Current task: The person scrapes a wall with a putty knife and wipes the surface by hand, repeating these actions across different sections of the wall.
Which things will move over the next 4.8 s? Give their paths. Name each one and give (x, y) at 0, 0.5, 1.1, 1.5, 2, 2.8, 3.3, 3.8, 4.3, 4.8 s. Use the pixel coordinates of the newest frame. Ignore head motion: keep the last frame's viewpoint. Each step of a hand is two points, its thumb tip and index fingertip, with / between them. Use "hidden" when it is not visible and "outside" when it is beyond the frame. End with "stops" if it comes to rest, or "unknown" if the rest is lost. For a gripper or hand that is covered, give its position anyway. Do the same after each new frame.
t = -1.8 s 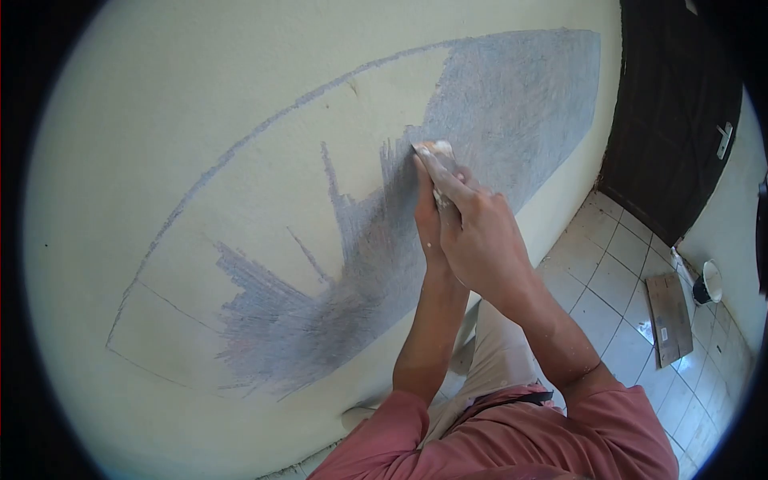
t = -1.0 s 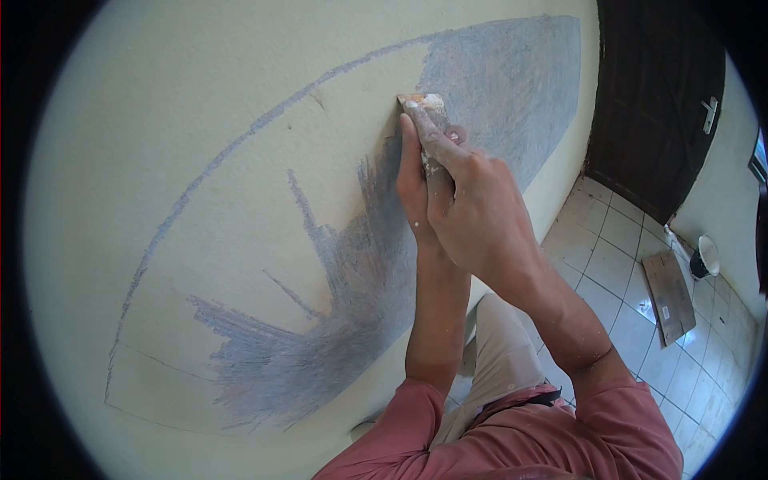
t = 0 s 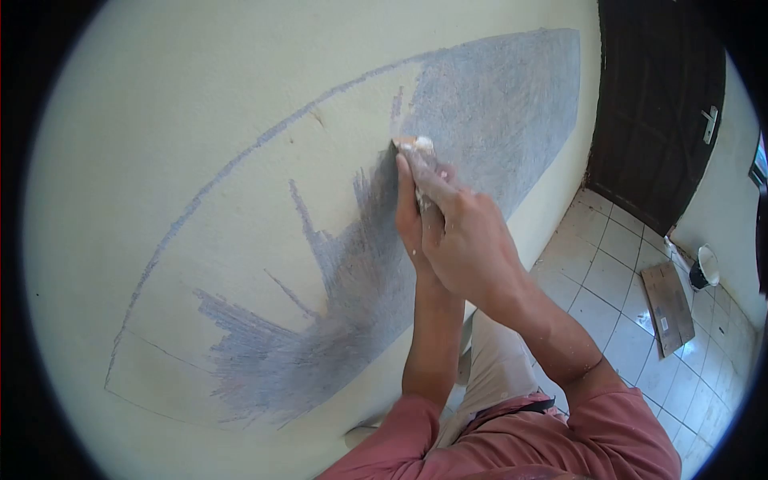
paint-stained putty knife: (427, 180) (429, 157) (443, 138) (445, 156) (456, 105) (449, 114) (450, 125) (449, 147) (448, 159) (450, 162)
left hand: (399, 169)/(434, 164) (394, 145)/(434, 140) (419, 138)/(442, 116) (419, 131)/(454, 129) (424, 81)/(456, 86) (416, 94)/(448, 100) (415, 100)/(447, 102) (414, 104)/(450, 104) (407, 111)/(440, 116) (415, 113)/(444, 114)
right hand: (431, 201)/(416, 161) (435, 179)/(417, 148) (445, 155)/(431, 145) (446, 152)/(435, 143) (462, 109)/(444, 109) (456, 115)/(439, 115) (454, 126)/(436, 110) (450, 144)/(430, 131) (449, 145)/(424, 123) (454, 158)/(437, 147)

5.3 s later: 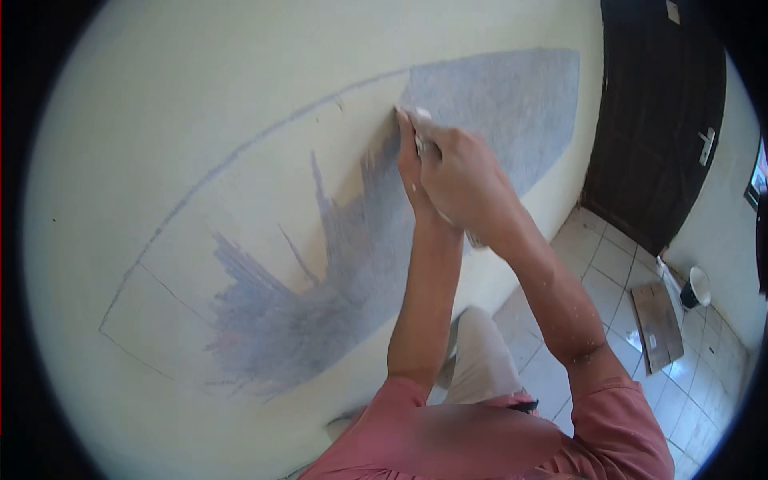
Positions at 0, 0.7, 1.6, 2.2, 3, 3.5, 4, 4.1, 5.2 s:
paint-stained putty knife: (428, 144) (413, 182) (430, 136) (435, 127) (480, 332) (453, 326) (434, 339) (436, 340) (221, 221)
left hand: (405, 125)/(431, 136) (383, 152)/(411, 155) (402, 106)/(427, 109) (408, 100)/(434, 107) (285, 245)/(234, 216) (174, 310)/(126, 302) (209, 270)/(162, 252) (299, 304)/(277, 273) (211, 269)/(168, 264)
right hand: (430, 140)/(420, 139) (408, 178)/(401, 153) (431, 143)/(421, 136) (435, 128)/(422, 121) (471, 325)/(468, 310) (457, 335)/(437, 306) (443, 346)/(426, 335) (453, 346)/(430, 337) (230, 213)/(242, 227)

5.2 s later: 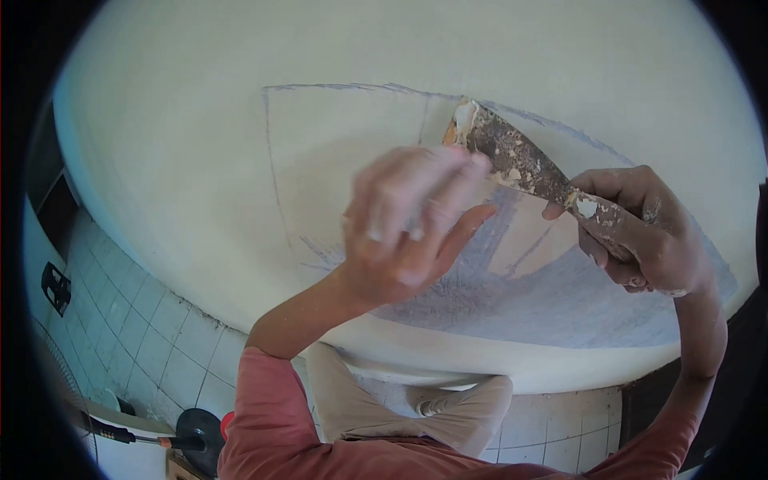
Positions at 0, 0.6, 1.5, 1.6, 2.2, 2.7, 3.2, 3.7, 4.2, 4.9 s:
paint-stained putty knife: (550, 185) (524, 176) (507, 171) (491, 169) (481, 165) (446, 154) (413, 133) (406, 138) (387, 143) (349, 136)
left hand: (475, 199)/(470, 153) (452, 165)/(471, 146) (442, 163)/(451, 145) (428, 159)/(433, 140) (421, 158)/(429, 138) (379, 147)/(386, 128) (376, 143)/(379, 118) (358, 145)/(365, 127) (345, 158)/(352, 136) (305, 145)/(311, 132)
right hand: (583, 202)/(555, 211) (564, 191)/(522, 167) (539, 195)/(508, 183) (540, 192)/(505, 180) (514, 182)/(492, 187) (481, 173)/(461, 178) (460, 150)/(471, 175) (445, 155)/(454, 179) (408, 148)/(439, 182) (358, 142)/(389, 156)

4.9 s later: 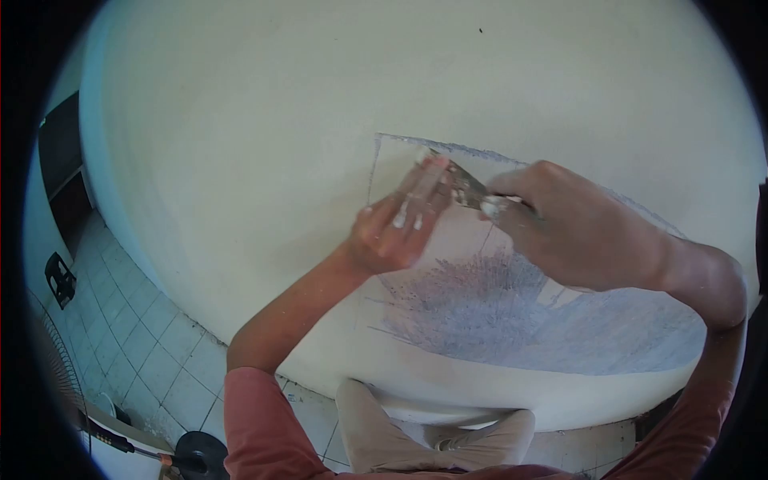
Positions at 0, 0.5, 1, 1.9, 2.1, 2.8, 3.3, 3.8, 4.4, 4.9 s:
paint-stained putty knife: (473, 192) (462, 191) (583, 236) (557, 233) (547, 234) (537, 335) (557, 327) (544, 366) stops
left hand: (420, 192)/(429, 182) (426, 189)/(437, 177) (539, 223)/(552, 213) (509, 225)/(518, 213) (504, 221)/(512, 211) (550, 358)/(542, 303) (575, 372)/(553, 292) (558, 392)/(543, 338) stops
right hand: (498, 200)/(507, 210) (501, 201)/(499, 205) (615, 259)/(600, 248) (585, 255)/(574, 253) (572, 252)/(558, 244) (544, 353)/(531, 323) (564, 347)/(551, 313) (547, 380)/(539, 354) stops

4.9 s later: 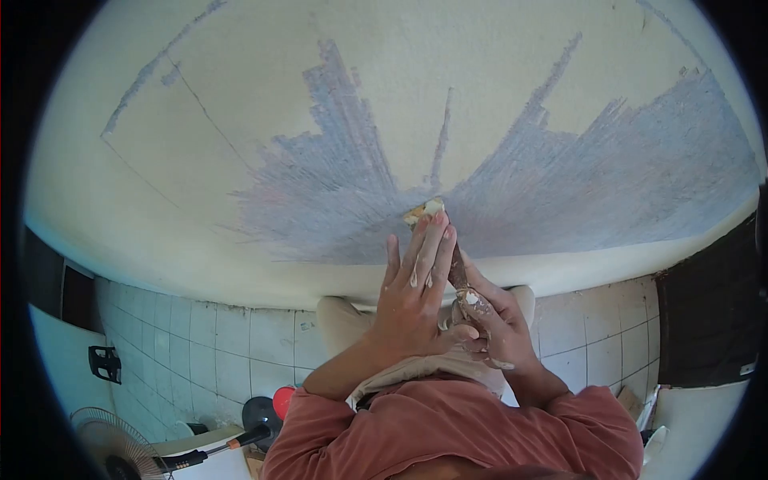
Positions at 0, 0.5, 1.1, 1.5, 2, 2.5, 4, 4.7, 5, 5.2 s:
paint-stained putty knife: (457, 271) (450, 270) (442, 269) (437, 271) (454, 272) (476, 266) (497, 263) (513, 243) (482, 254) (501, 253)
left hand: (484, 332)/(443, 231) (483, 318)/(438, 220) (470, 323)/(423, 217) (465, 329)/(424, 224) (485, 331)/(443, 220) (512, 321)/(471, 221) (515, 323)/(484, 224) (535, 298)/(508, 202) unknown
right hand: (462, 301)/(448, 255) (465, 289)/(451, 247) (444, 286)/(433, 240) (444, 291)/(432, 242) (464, 293)/(458, 249) (487, 290)/(474, 246) (505, 288)/(492, 244) (522, 271)/(506, 226) (496, 279)/(477, 232) (515, 274)/(492, 230)

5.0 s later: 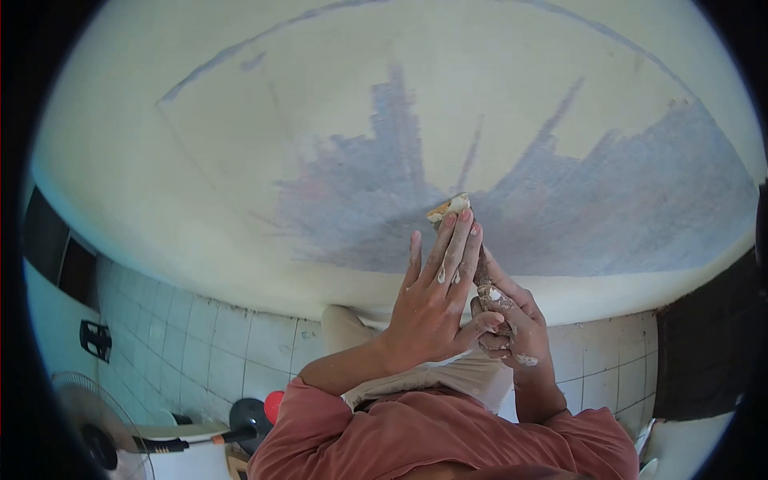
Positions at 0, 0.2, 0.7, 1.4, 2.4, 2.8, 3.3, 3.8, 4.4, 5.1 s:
paint-stained putty knife: (481, 271) (499, 271) (497, 270) (492, 269) (361, 279) (357, 279) (316, 268) (303, 266) (313, 265) (321, 281)
right hand: (492, 295)/(478, 251) (510, 292)/(492, 250) (511, 292)/(491, 250) (505, 293)/(485, 252) (376, 309)/(363, 263) (374, 312)/(363, 269) (338, 307)/(328, 264) (328, 304)/(316, 258) (333, 305)/(326, 261) (329, 304)/(322, 264)

